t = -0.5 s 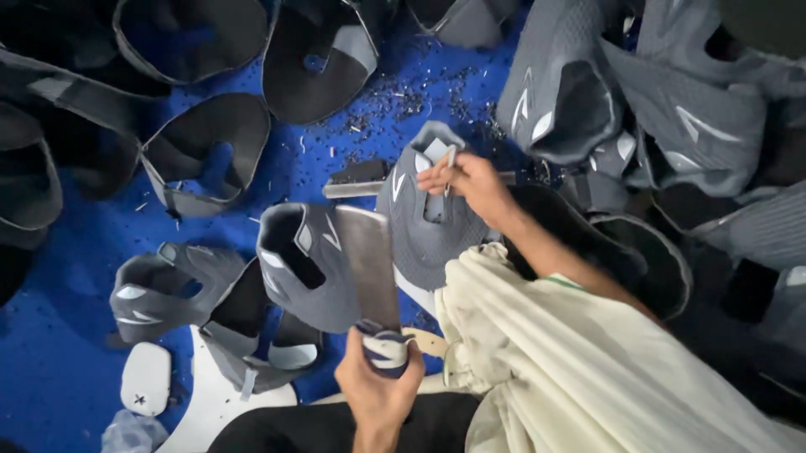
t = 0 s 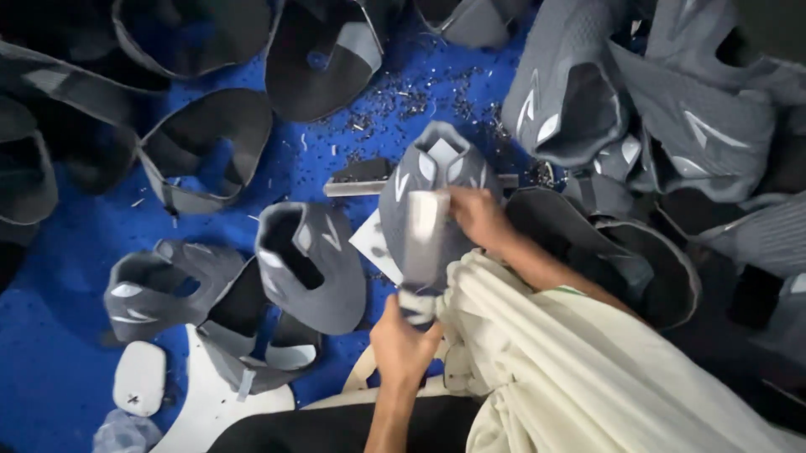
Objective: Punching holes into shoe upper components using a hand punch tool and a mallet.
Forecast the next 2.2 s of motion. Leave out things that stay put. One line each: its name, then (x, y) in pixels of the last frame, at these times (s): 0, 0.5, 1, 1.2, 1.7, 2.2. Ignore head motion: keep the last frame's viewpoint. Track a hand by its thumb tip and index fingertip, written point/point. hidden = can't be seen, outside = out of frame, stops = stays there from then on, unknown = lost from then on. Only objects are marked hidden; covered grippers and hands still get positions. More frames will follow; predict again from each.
flat metal mallet bar with wrapped handle: (423, 252) (427, 245) (426, 242) (387, 246) (400, 261) (375, 422)
thin metal hand punch: hidden hidden hidden (464, 142) (480, 142) (419, 189)
left hand: (437, 320)/(410, 308) (439, 313)/(412, 298) (442, 309)/(416, 299) (434, 322)/(402, 315) (434, 321)/(405, 306) (399, 404)/(369, 385)
right hand: (446, 200)/(433, 194) (442, 188)/(433, 186) (449, 175)/(443, 183) (459, 137)/(453, 146) (477, 127)/(466, 134) (413, 192)/(410, 198)

